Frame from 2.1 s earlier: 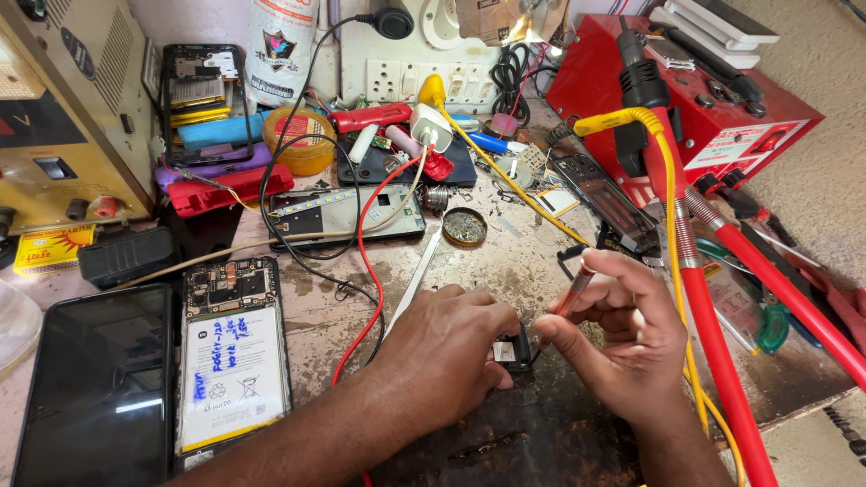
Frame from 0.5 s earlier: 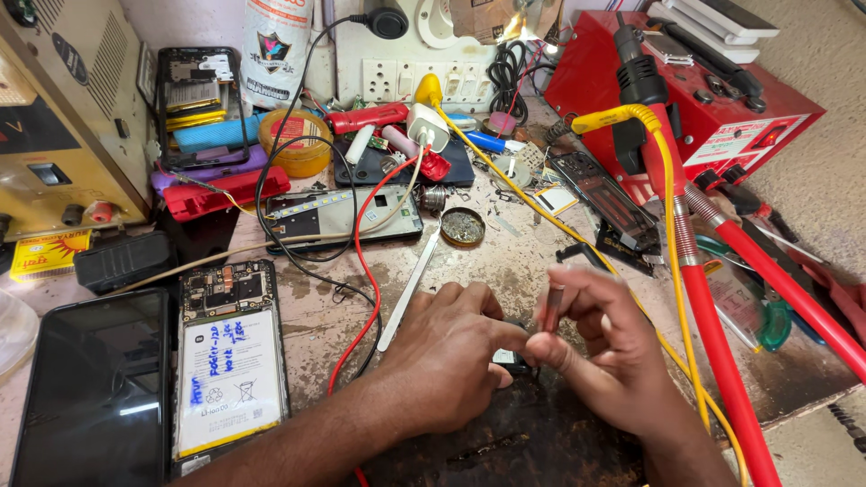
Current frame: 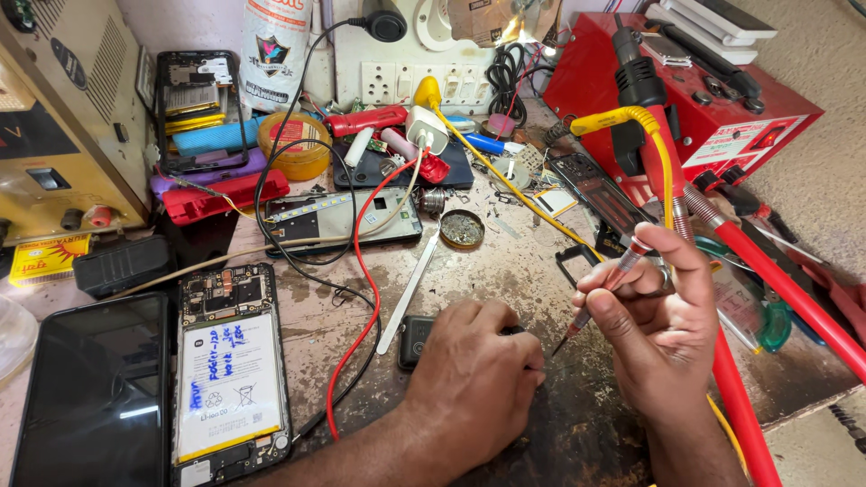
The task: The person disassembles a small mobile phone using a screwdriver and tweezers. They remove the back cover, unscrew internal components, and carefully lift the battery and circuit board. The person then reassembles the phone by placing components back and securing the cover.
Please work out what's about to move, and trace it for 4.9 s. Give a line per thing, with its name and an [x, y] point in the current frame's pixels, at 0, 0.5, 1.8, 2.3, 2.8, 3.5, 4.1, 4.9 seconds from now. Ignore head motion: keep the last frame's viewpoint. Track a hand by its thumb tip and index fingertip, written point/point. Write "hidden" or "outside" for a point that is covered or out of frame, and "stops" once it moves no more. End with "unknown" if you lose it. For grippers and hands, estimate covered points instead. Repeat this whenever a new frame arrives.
small black keypad phone: [422, 340] [436, 342] [460, 350] [450, 329] [499, 321] [503, 352] [494, 371] [498, 367]
orange precision screwdriver: [599, 295] [598, 294] [596, 293] [594, 291] [604, 288] [605, 287] [580, 314] [567, 326]
left hand: [533, 377]/[531, 371] [525, 363]/[523, 360] [536, 394]/[530, 348] [530, 386]/[523, 367] [490, 338]/[464, 330] [487, 347]/[470, 337] [501, 424]/[479, 381] [496, 412]/[505, 379]
right hand: [596, 299]/[644, 232] [591, 300]/[639, 233] [584, 299]/[633, 234] [581, 296]/[626, 234] [598, 284]/[652, 228] [598, 278]/[652, 224] [565, 328]/[616, 259] [555, 343]/[599, 282]

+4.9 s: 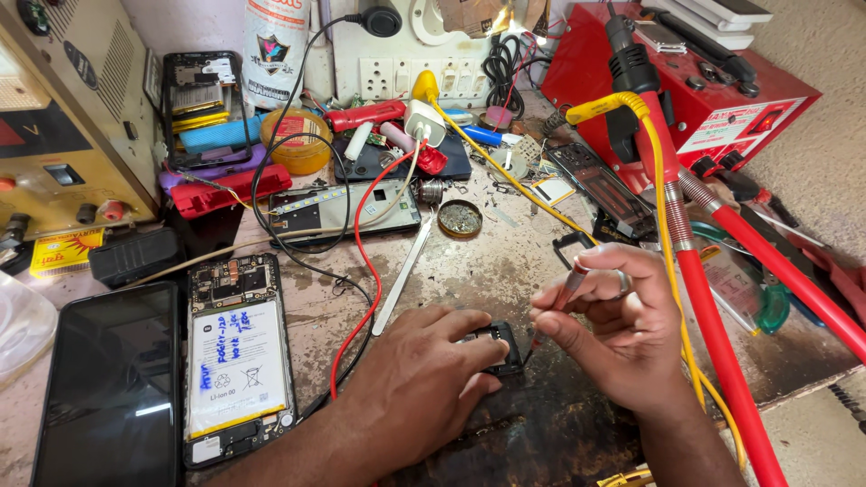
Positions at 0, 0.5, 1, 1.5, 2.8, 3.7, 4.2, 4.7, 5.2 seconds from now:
small black keypad phone: [492, 346] [495, 347] [502, 331] [502, 328] [498, 316] [485, 345] [420, 353] [452, 367] [474, 339]
orange precision screwdriver: [559, 304] [583, 298] [614, 336] [614, 328] [593, 342] [538, 254] [530, 257] [462, 269] [559, 221]
left hand: [491, 389]/[498, 356] [491, 382]/[500, 348] [479, 354]/[490, 319] [481, 350]/[486, 322] [460, 340]/[467, 322] [480, 394]/[487, 355] [497, 425]/[510, 393] outside/[522, 477] [507, 442]/[517, 412]
right hand: [547, 322]/[588, 260] [556, 333]/[607, 260] [589, 329]/[590, 323] [590, 320]/[579, 317] [525, 326]/[540, 316] [489, 260]/[497, 255] [481, 259]/[483, 252] [406, 277]/[386, 290] [517, 206]/[496, 215]

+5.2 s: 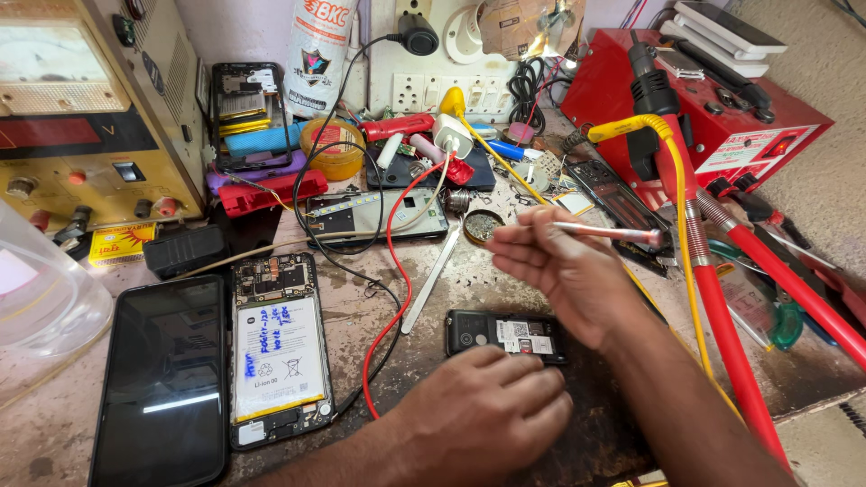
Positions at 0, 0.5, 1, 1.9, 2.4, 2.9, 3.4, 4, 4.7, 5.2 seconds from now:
small black keypad phone: [505, 337] [512, 336] [508, 311] [522, 277] [513, 280] [518, 284] [519, 283] [521, 283] [515, 291] [515, 289]
orange precision screwdriver: [585, 230] [544, 246] [539, 260] [543, 269] stops
left hand: [536, 435]/[545, 407] [489, 371]/[466, 318] [489, 294]/[459, 263] [528, 326]/[513, 243] [525, 320]/[495, 237] [527, 317]/[506, 248] [528, 318]/[508, 247] [530, 343]/[514, 243] [530, 350]/[481, 214] [528, 343]/[493, 212]
right hand: [545, 214]/[525, 222] [573, 269]/[571, 269] [565, 299]/[562, 273] [519, 348]/[531, 325] [536, 348]/[538, 313] [543, 343]/[548, 311] [545, 341]/[547, 316] [543, 346]/[572, 303] [535, 370]/[569, 322] [542, 370]/[550, 329]

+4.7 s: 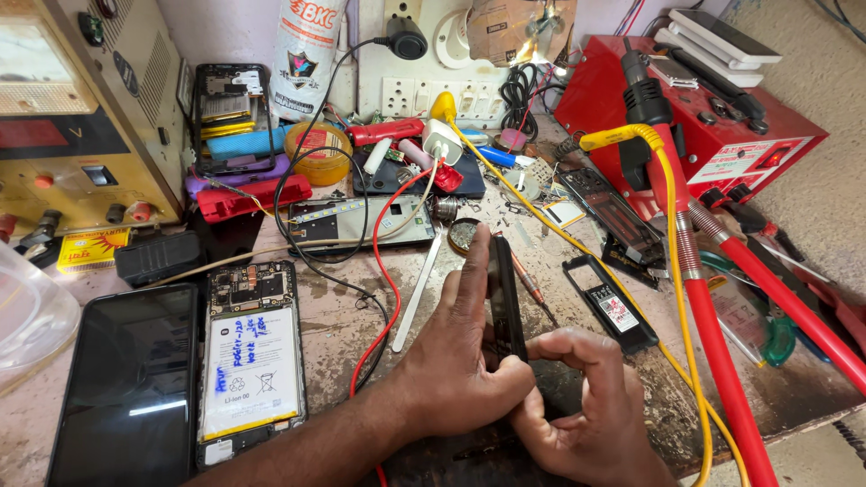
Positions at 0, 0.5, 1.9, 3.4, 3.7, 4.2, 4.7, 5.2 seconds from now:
small black keypad phone: [503, 304] [503, 303] [494, 305] [512, 283] [523, 288] [529, 292] [540, 290] [537, 293]
left hand: [518, 367]/[468, 225] [515, 360]/[481, 224] [498, 338]/[478, 229] [510, 305]/[466, 244] [520, 312]/[478, 261] [524, 318]/[506, 268] [543, 353]/[542, 293] [528, 354]/[541, 305]
right hand: [523, 387]/[558, 338] [531, 387]/[538, 344] [520, 395]/[536, 354] [548, 341]/[559, 279] [560, 341]/[575, 270] [563, 344]/[579, 275] [555, 343]/[574, 281] [549, 347]/[567, 283]

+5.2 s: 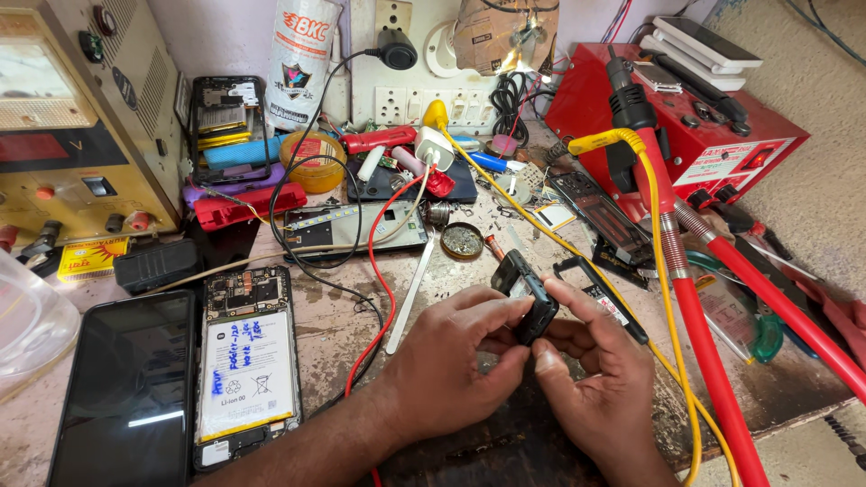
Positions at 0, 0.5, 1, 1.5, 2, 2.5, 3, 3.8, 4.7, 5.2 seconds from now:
small black keypad phone: [525, 294] [521, 295] [523, 301] [518, 286] [529, 281] [512, 302] [503, 300] [493, 303] [489, 304] [494, 286]
left hand: [517, 352]/[528, 304] [518, 355]/[522, 306] [529, 356]/[524, 318] [523, 341]/[515, 305] [514, 355]/[511, 317] [510, 346]/[501, 329] [497, 335]/[491, 300] [506, 357]/[468, 245] [498, 358]/[467, 235] [504, 355]/[473, 208]
right hand: [539, 346]/[554, 284] [538, 350]/[550, 289] [549, 343]/[559, 300] [563, 333]/[568, 271] [533, 349]/[547, 276] [506, 374]/[517, 295] [498, 386]/[503, 315] [508, 381]/[532, 322] [508, 375]/[533, 320] [512, 366]/[511, 306]

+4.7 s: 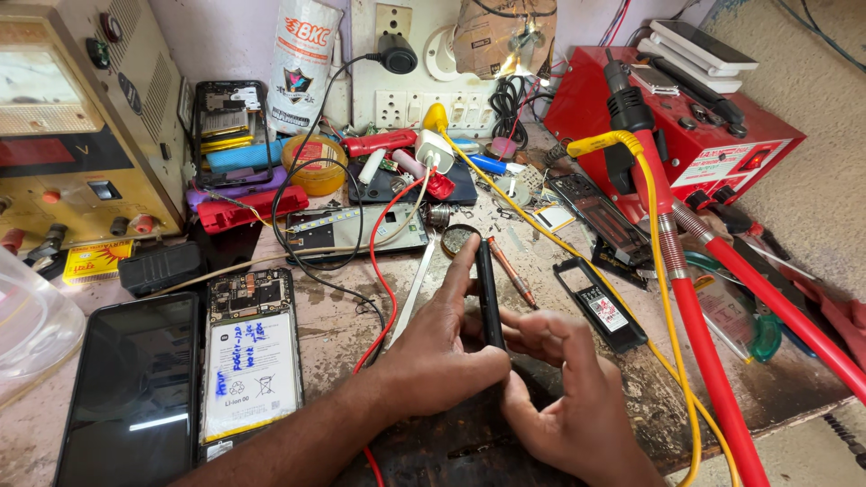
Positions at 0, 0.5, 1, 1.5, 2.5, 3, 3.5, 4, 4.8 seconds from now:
small black keypad phone: [489, 304] [494, 286] [495, 296] [499, 304] [500, 307] [497, 305] [497, 306] [499, 303] [486, 320]
left hand: [497, 357]/[466, 236] [503, 354]/[471, 209] [493, 364]/[473, 218] [495, 373]/[480, 224] [493, 366]/[486, 227] [494, 364]/[483, 231] [495, 367]/[481, 228] [495, 338]/[492, 229] [482, 281]/[481, 241]
right hand: [508, 374]/[532, 319] [512, 365]/[510, 306] [510, 378]/[515, 294] [514, 381]/[515, 296] [511, 387]/[509, 318] [508, 387]/[506, 319] [507, 387]/[507, 318] [505, 391]/[509, 320] [497, 393]/[496, 325]

